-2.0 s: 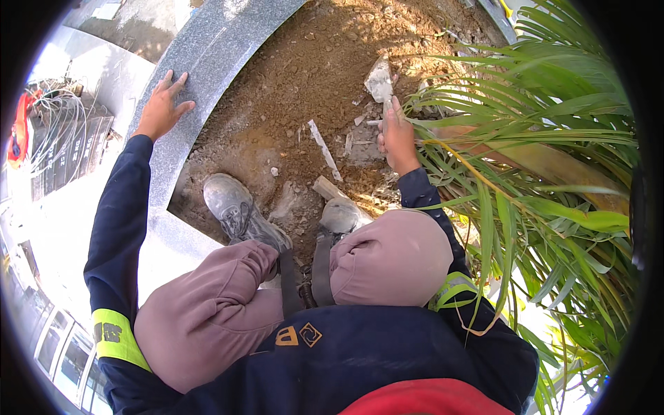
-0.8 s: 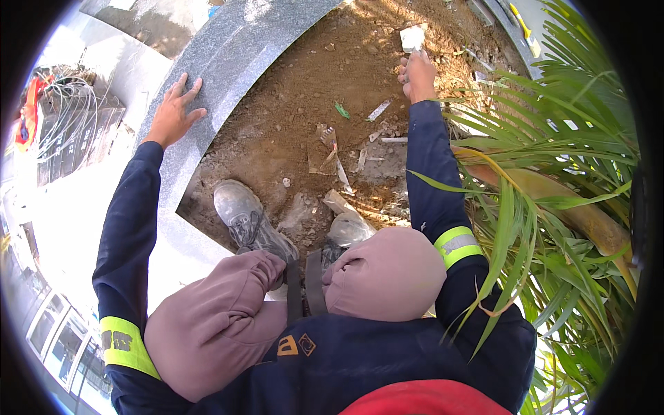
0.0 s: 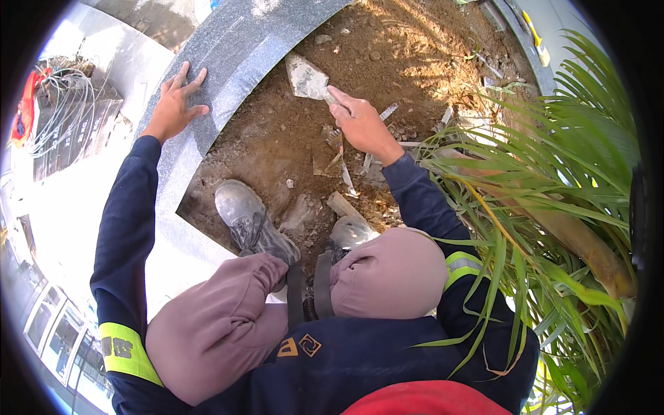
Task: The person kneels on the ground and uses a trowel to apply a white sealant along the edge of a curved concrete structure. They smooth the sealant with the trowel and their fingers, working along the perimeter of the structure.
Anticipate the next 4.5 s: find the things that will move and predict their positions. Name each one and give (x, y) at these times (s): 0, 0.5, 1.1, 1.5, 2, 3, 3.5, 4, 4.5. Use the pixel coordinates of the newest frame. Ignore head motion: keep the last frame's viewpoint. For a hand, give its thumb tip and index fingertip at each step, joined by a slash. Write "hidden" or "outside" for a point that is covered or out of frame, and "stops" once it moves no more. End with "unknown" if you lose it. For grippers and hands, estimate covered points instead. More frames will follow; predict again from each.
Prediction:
pointed metal trowel: (315, 85) (432, 37) (398, 16) (379, 47) (401, 46) (392, 87) (405, 75) (363, 90) (351, 60)
left hand: (203, 111)/(205, 71) (204, 108)/(206, 69) (201, 111)/(203, 72) (202, 109)/(205, 70) (199, 113)/(202, 75) (198, 111)/(202, 73) (200, 109)/(203, 72) (196, 108)/(199, 74) (189, 116)/(190, 80)
right hand: (336, 102)/(334, 83) (430, 57)/(440, 45) (397, 34)/(404, 26) (388, 65)/(392, 55) (400, 70)/(405, 60) (402, 110)/(406, 98) (406, 99)/(411, 88) (371, 115)/(370, 101) (352, 79)/(353, 64)

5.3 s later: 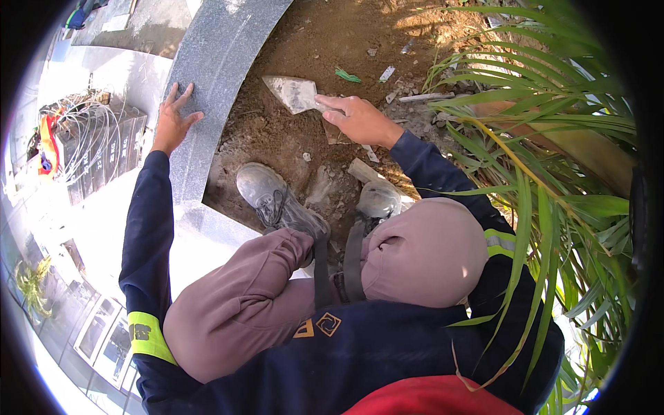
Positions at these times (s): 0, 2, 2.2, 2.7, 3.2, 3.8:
pointed metal trowel: (305, 99) (391, 96) (396, 126) (392, 125) (365, 124) (359, 85)
right hand: (322, 119)/(314, 104) (397, 162)/(405, 142) (399, 180)/(408, 166) (390, 173)/(404, 165) (379, 175)/(394, 165) (371, 136)/(376, 128)

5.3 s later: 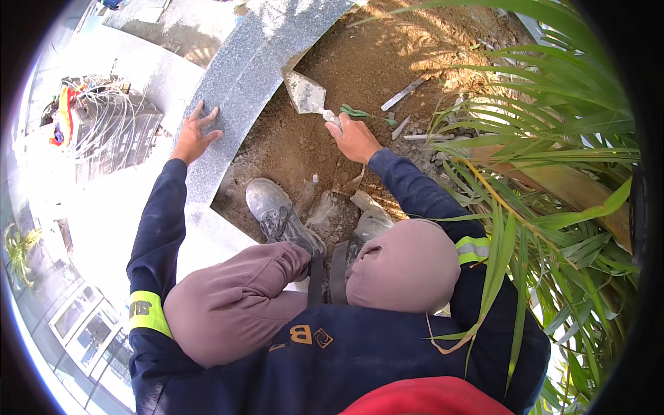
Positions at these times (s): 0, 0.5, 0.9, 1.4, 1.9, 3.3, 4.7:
pointed metal trowel: (313, 101) (313, 71) (323, 66) (314, 44) (329, 89) (331, 47) (307, 28)
left hand: (219, 136)/(217, 109) (222, 139)/(220, 109) (221, 137)/(219, 109) (220, 139)/(219, 111) (221, 136)/(219, 110) (266, 160)/(256, 129) (245, 189)/(232, 166)
right hand: (329, 125)/(343, 127) (322, 102)/(335, 106) (340, 98)/(346, 110) (338, 61)/(332, 81) (344, 115)/(360, 119) (346, 68)/(352, 59) (323, 45)/(333, 32)

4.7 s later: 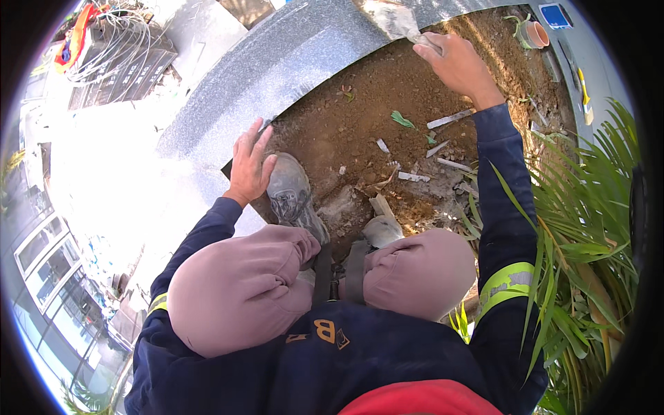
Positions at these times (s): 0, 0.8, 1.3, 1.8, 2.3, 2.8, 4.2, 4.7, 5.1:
pointed metal trowel: (400, 25) (324, 37) (325, 65) (325, 94) (326, 122) (298, 158) (301, 163) (281, 169) (285, 155)
left hand: (269, 162)/(262, 134) (234, 236)/(218, 245) (232, 232)/(217, 243) (229, 231)/(214, 244) (222, 226)/(210, 239) (243, 242)/(224, 253) (246, 248)/(230, 254) stops
right hand: (412, 50)/(420, 40) (339, 27)/(355, 16) (295, 15)/outside unknown

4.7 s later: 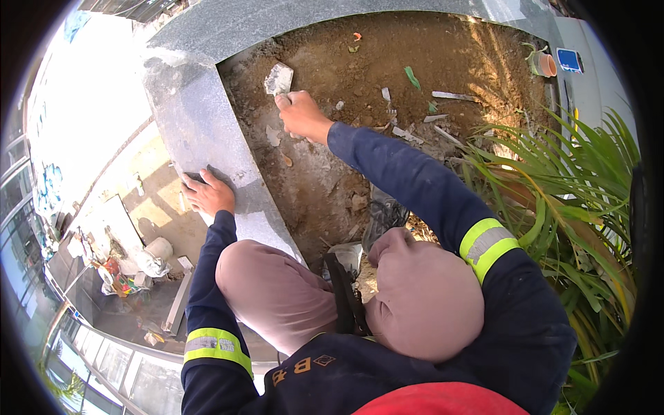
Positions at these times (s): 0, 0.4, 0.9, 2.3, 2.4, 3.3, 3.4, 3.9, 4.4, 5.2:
pointed metal trowel: (279, 83) (289, 72) (276, 82) (322, 107) (357, 80) (398, 65) (426, 64) (389, 58) (349, 70) (320, 75)
right hand: (283, 94)/(288, 111) (280, 89)/(281, 104) (272, 99)/(274, 113) (337, 128)/(338, 138) (357, 108)/(355, 124) (402, 82)/(394, 94) (424, 75)/(414, 85) (389, 75)/(380, 93) (361, 81)/(358, 101) (322, 93)/(322, 112)

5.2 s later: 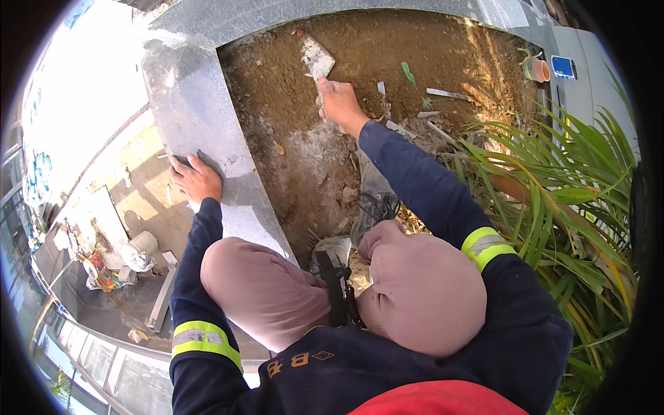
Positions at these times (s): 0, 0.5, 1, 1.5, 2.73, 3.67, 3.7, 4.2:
pointed metal trowel: (317, 64) (254, 87) (334, 53) (346, 52) (297, 133) (315, 196) (313, 207) (311, 189)
right hand: (319, 82)/(317, 101) (264, 99)/(275, 111) (339, 61)/(346, 76) (354, 62)/(343, 72) (311, 154)/(321, 148) (342, 201)/(342, 196) (342, 206)/(343, 201) (330, 183)/(322, 169)

